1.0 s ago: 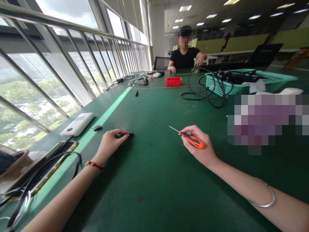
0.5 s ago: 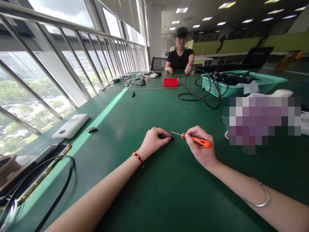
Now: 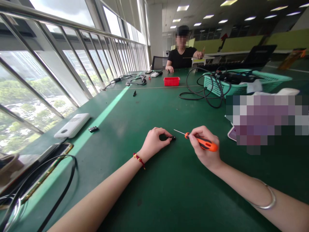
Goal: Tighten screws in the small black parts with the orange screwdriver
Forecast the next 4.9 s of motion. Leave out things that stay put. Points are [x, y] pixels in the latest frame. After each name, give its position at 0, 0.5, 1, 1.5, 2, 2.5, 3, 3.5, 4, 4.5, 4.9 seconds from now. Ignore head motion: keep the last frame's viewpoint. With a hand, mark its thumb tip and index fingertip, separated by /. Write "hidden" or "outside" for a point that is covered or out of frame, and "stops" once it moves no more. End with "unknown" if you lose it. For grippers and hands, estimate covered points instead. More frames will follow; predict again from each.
orange and black screwdriver: [202, 142] [202, 149] [202, 150] [201, 150] [200, 151] [199, 150] [199, 151] [199, 148] [199, 150] [194, 147] [195, 149]
right hand: [190, 136]/[192, 139] [188, 143]/[190, 147] [189, 144]/[192, 149] [188, 145]/[190, 149] [188, 145]/[189, 149] [187, 145]/[189, 149] [186, 145]/[189, 149] [185, 144]/[188, 144] [184, 145]/[186, 142] [183, 148]/[186, 139] [184, 148]/[186, 139]

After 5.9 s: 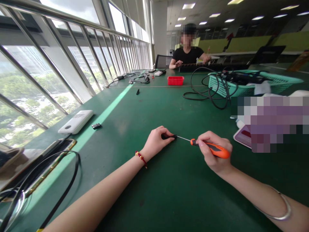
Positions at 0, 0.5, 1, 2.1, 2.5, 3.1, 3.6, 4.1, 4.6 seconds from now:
orange and black screwdriver: [211, 148] [212, 149] [212, 143] [194, 119] [197, 120] [210, 132] [208, 146] [206, 140] [209, 146]
right hand: [200, 142]/[199, 148] [200, 141]/[200, 148] [201, 136]/[201, 144] [188, 121]/[191, 118] [189, 121]/[192, 114] [199, 127]/[201, 128] [194, 141]/[197, 138] [195, 142]/[200, 132] [195, 142]/[201, 132]

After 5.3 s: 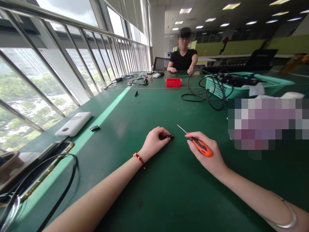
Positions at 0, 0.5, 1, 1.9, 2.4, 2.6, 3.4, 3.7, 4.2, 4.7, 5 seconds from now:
orange and black screwdriver: [198, 144] [193, 143] [193, 145] [191, 148] [190, 147] [189, 148] [188, 149] [195, 142] [196, 141] [195, 143] [194, 143]
small black plastic part: [166, 137] [165, 136] [166, 135] [168, 137] [166, 137] [166, 138] [170, 138] [170, 138] [144, 140] [131, 139] [126, 140]
left hand: [169, 139]/[170, 138] [169, 137]/[171, 137] [169, 135]/[169, 136] [178, 140]/[177, 143] [168, 138]/[168, 137] [168, 139]/[170, 136] [175, 149]/[176, 147] [171, 143]/[172, 143] [147, 145]/[147, 144] [132, 140]/[129, 139] [133, 141]/[130, 142]
right hand: [190, 144]/[187, 141] [186, 145]/[183, 142] [184, 146]/[182, 142] [185, 145]/[181, 143] [183, 147]/[180, 146] [183, 148]/[180, 146] [182, 149]/[179, 146] [186, 142]/[184, 139] [188, 141]/[185, 140] [186, 143]/[184, 142] [186, 144]/[183, 143]

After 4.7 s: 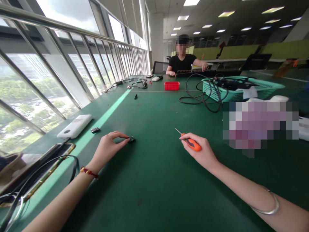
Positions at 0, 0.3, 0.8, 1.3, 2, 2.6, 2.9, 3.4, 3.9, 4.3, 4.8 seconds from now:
orange and black screwdriver: [191, 142] [191, 143] [190, 143] [199, 140] [207, 132] [204, 131] [183, 117] [177, 103] [172, 93] [176, 93] [177, 94]
small black plastic part: [131, 140] [126, 141] [129, 139] [174, 142] [172, 143] [172, 142] [169, 139] [166, 123] [165, 113] stops
left hand: [131, 140]/[129, 140] [132, 141]/[130, 142] [136, 140]/[132, 142] [177, 144]/[175, 145] [175, 145]/[174, 145] [175, 144]/[175, 145] [172, 140]/[172, 141] [169, 125]/[169, 125] [167, 113]/[167, 114] stops
right hand: [183, 143]/[181, 142] [183, 144]/[180, 143] [183, 144]/[180, 143] [191, 139]/[193, 135] [196, 131]/[200, 135] [191, 125]/[195, 132] [177, 119]/[182, 112] [171, 97]/[177, 104] [168, 90]/[173, 93] [174, 89]/[178, 93] [175, 89]/[178, 93]

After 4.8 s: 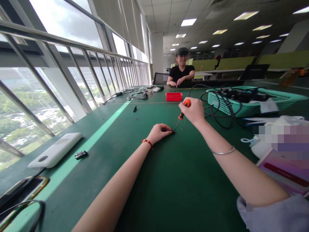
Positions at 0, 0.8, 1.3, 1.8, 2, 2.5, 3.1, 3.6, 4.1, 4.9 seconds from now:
orange and black screwdriver: [184, 110] [218, 136] [215, 150] [214, 153] [214, 150] [210, 154] [212, 155] [213, 155] [204, 151] [215, 160]
small black plastic part: [169, 131] [178, 171] stops
left hand: [172, 132]/[171, 132] [183, 174]/[183, 173] stops
right hand: [181, 104]/[185, 109] [210, 125]/[218, 135] [205, 140]/[214, 148] [206, 143]/[213, 152] [205, 141]/[212, 152] [201, 144]/[208, 154] [201, 145]/[210, 155] [202, 145]/[210, 155] [193, 144]/[198, 147] [202, 153]/[211, 154]

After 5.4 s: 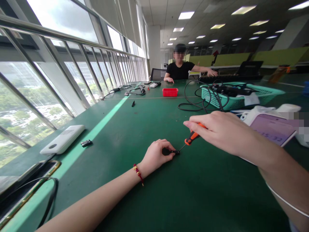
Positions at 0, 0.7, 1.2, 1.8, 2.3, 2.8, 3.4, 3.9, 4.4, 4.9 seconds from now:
orange and black screwdriver: [194, 135] [189, 131] [193, 136] [189, 129] [189, 132] [190, 131] [188, 129] [192, 133] [184, 134] [182, 135]
right hand: [186, 126]/[200, 134] [191, 131]/[189, 124] [188, 131]/[191, 129] [190, 130]/[189, 126] [186, 129]/[185, 127] [184, 126]/[190, 130] [184, 126]/[187, 127] [184, 128]/[189, 130] [178, 134]/[184, 136] [176, 135]/[181, 138]

